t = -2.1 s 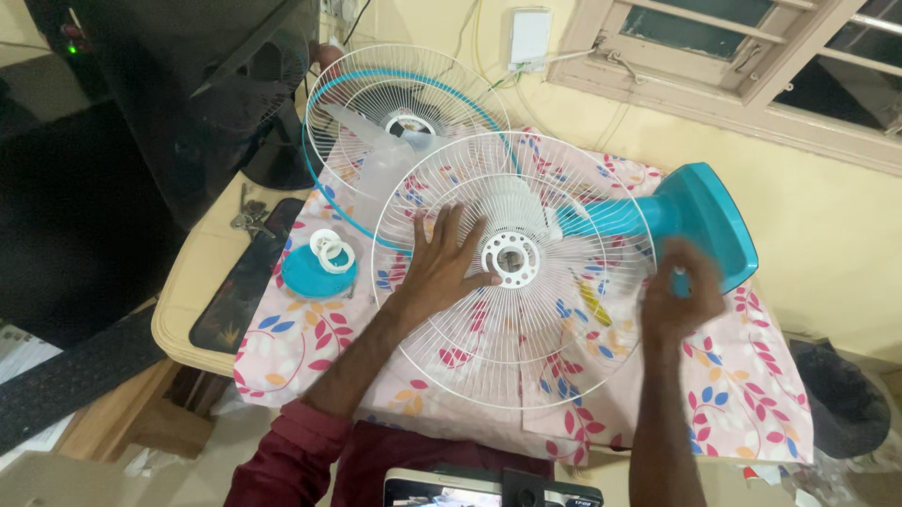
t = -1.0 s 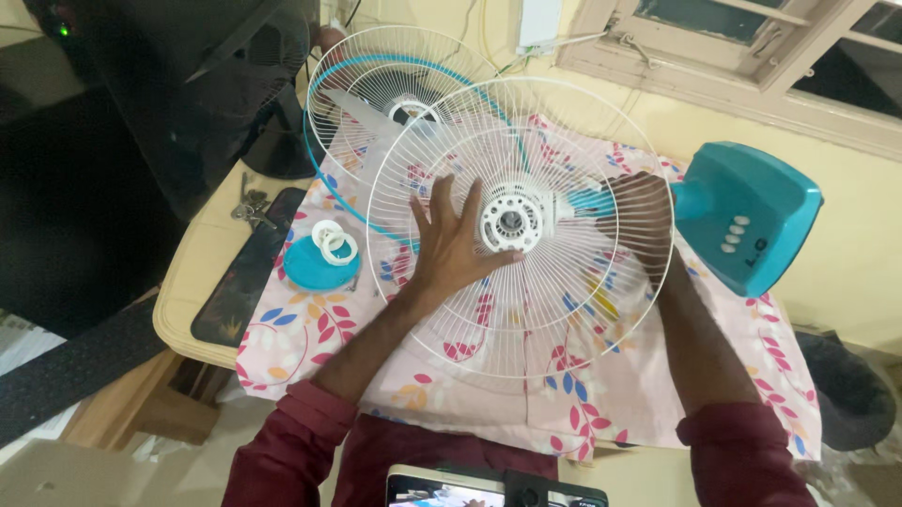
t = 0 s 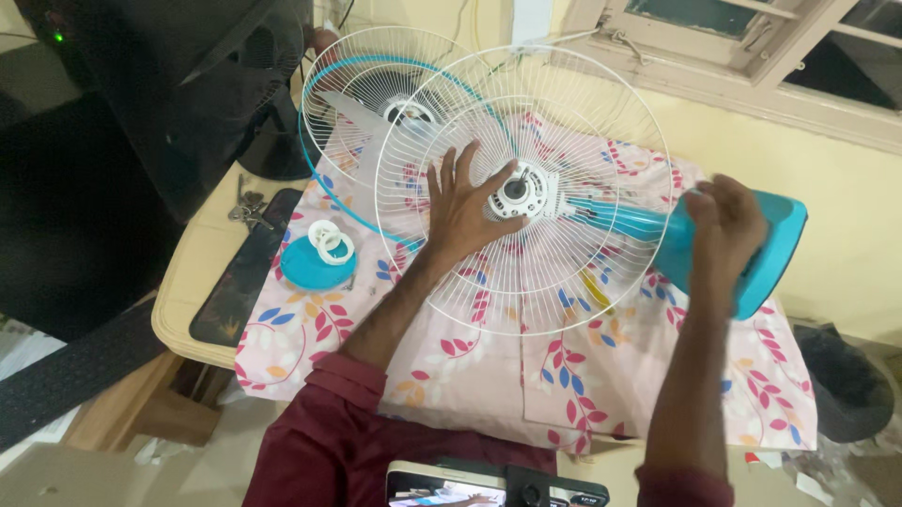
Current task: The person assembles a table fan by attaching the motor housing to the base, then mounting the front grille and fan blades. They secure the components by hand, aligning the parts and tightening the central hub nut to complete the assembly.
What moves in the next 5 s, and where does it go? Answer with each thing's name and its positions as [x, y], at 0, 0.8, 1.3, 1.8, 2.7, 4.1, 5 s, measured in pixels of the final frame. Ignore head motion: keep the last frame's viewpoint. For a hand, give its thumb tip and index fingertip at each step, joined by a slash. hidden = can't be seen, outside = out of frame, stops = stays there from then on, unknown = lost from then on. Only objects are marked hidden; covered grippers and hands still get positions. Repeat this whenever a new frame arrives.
teal table fan body with motor: [643, 225] [651, 234] [651, 234] [650, 234] [647, 232] [665, 239] [642, 235]
all-white wire fan grille: [517, 190] [522, 200] [524, 203] [522, 204] [519, 208] [532, 214] [507, 191]
left hand: [523, 227]/[514, 168] [510, 225]/[499, 172] [519, 216]/[526, 204] [515, 205]/[523, 200] [516, 236]/[524, 177] [530, 230]/[537, 188] [502, 202]/[516, 177]
right hand: [699, 200]/[711, 181] [526, 251]/[555, 200] [583, 244]/[594, 220] [647, 235]/[628, 225] [622, 208]/[604, 199] [644, 216]/[623, 206] [600, 211]/[575, 203]

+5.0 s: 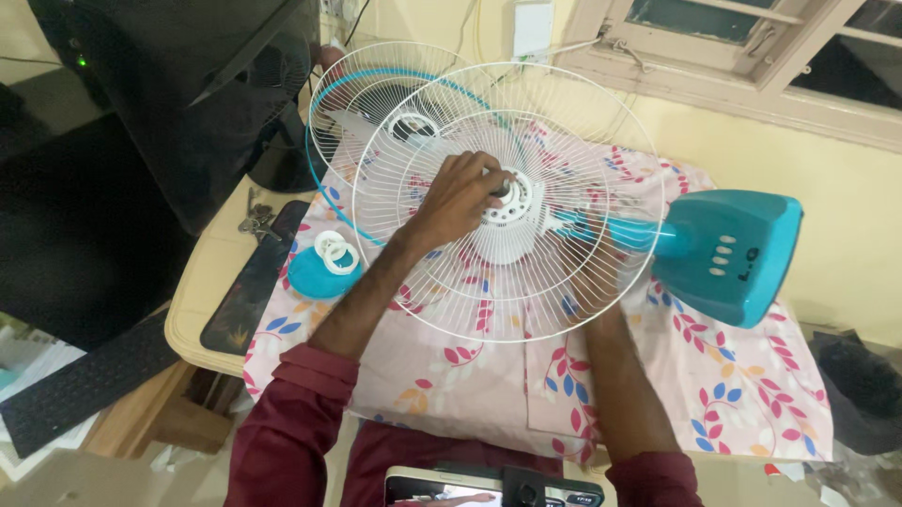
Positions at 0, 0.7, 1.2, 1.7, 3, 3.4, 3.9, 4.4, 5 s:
teal table fan body with motor: [638, 235] [646, 232] [645, 231] [644, 231] [647, 235] [641, 232] [631, 205] stops
all-white wire fan grille: [503, 194] [517, 206] [522, 204] [514, 204] [520, 205] [515, 208] [513, 191] [517, 196] [518, 200]
left hand: [499, 206]/[511, 180] [465, 184]/[446, 131] [402, 188]/[405, 184] [387, 220]/[397, 213] [399, 231]/[389, 222] [520, 232]/[510, 188] [520, 209]/[524, 190] [531, 213]/[514, 182] [527, 216]/[510, 185]
right hand: [596, 213]/[572, 205] [601, 216]/[576, 208] [611, 228]/[584, 221] [608, 222]/[580, 215] [610, 214]/[579, 207] [607, 208]/[576, 202] [605, 189]/[571, 186] [676, 234]/[649, 228] [431, 257]/[424, 244]

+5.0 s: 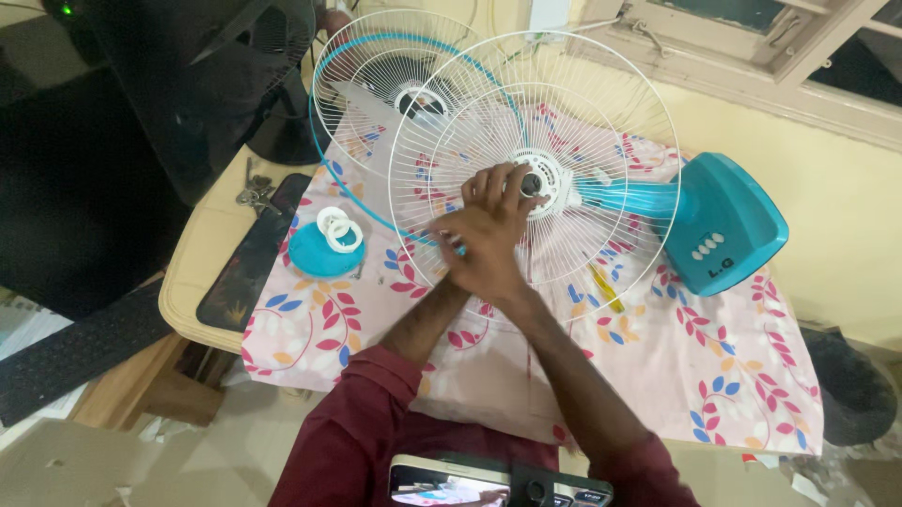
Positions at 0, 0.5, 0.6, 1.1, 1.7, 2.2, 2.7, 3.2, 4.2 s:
white plastic ring nut: [344, 235] [351, 240] [351, 237] [567, 177] [540, 173] stops
left hand: [540, 200]/[525, 167] [540, 200]/[526, 170] [540, 198]/[526, 167] [537, 197]/[527, 166] [530, 198]/[517, 142] [529, 204]/[516, 151] [526, 208]/[526, 153] [525, 212]/[520, 155] [525, 210]/[518, 155]
right hand: [440, 237]/[435, 223] [355, 295]/[341, 262] [355, 285]/[336, 255] [549, 198]/[564, 181] [532, 195]/[546, 157] [528, 193]/[537, 154] [524, 195]/[537, 152] stops

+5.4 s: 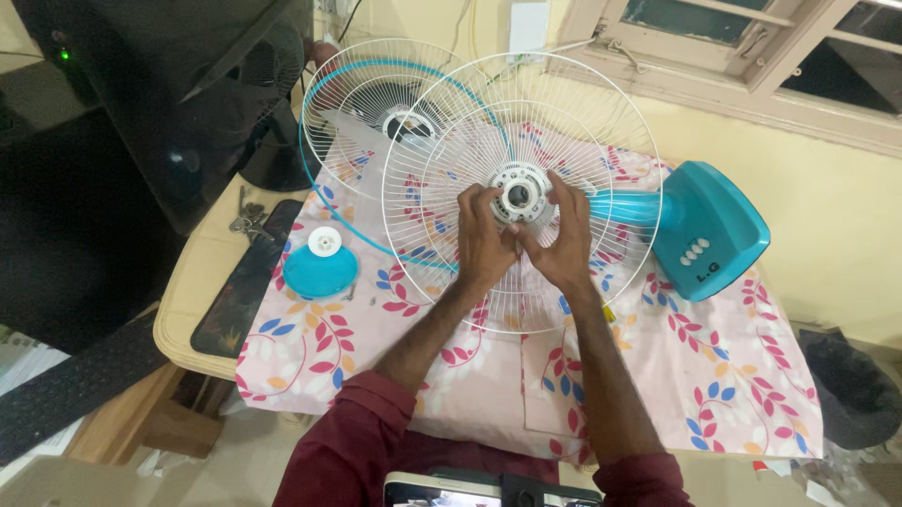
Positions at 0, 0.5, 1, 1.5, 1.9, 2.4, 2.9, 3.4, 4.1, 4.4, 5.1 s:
right hand: [516, 231]/[554, 174] [509, 234]/[555, 172] [506, 231]/[556, 172] [514, 209]/[532, 167] [513, 213]/[544, 183] [512, 217]/[547, 178] [513, 219]/[544, 171] [510, 216]/[538, 179] [514, 218]/[546, 170] [514, 215]/[551, 180] [513, 219]/[541, 181]

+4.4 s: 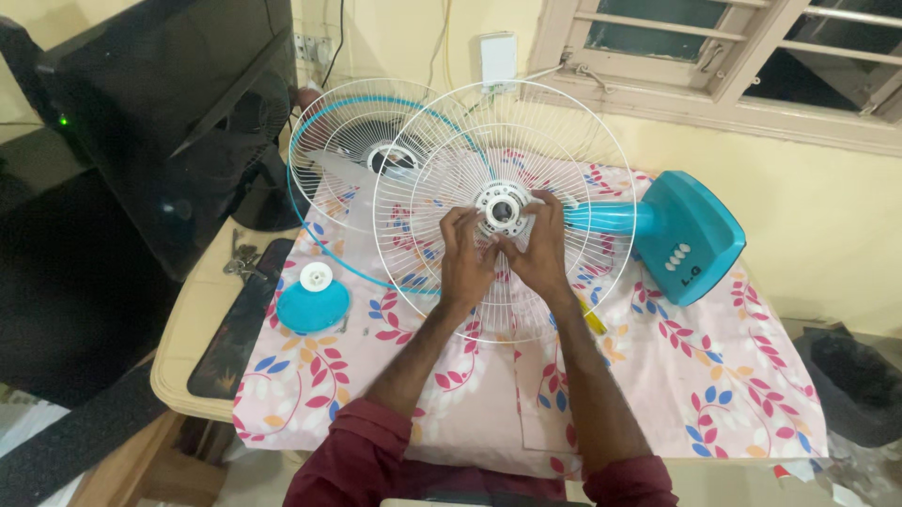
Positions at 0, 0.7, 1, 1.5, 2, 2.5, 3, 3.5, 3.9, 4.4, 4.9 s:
left hand: [496, 242]/[479, 210] [492, 246]/[486, 209] [493, 247]/[487, 214] [491, 245]/[486, 207] [483, 251]/[481, 212] [490, 243]/[487, 224] [489, 246]/[481, 206] [482, 246]/[480, 207] [479, 252]/[482, 210] [480, 248]/[485, 217] [483, 242]/[480, 208]
right hand: [494, 236]/[524, 201] [494, 241]/[516, 203] [494, 238]/[522, 201] [494, 236]/[512, 191] [487, 235]/[514, 193] [499, 238]/[519, 203] [501, 239]/[516, 202] [499, 238]/[515, 206] [502, 242]/[508, 196] [507, 234]/[513, 179] [485, 224]/[510, 192]

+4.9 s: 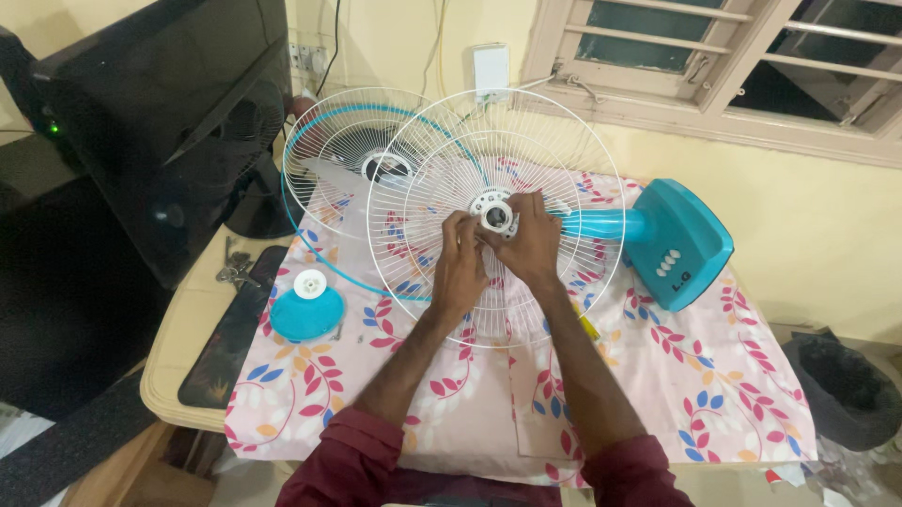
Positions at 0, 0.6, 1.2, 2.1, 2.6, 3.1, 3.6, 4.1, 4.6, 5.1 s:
right hand: [481, 231]/[506, 199] [481, 231]/[506, 200] [493, 237]/[510, 202] [489, 241]/[499, 197] [480, 235]/[508, 200] [500, 236]/[514, 184] [493, 242]/[494, 194] [484, 239]/[500, 197] [491, 219]/[494, 192] [496, 218]/[508, 192]

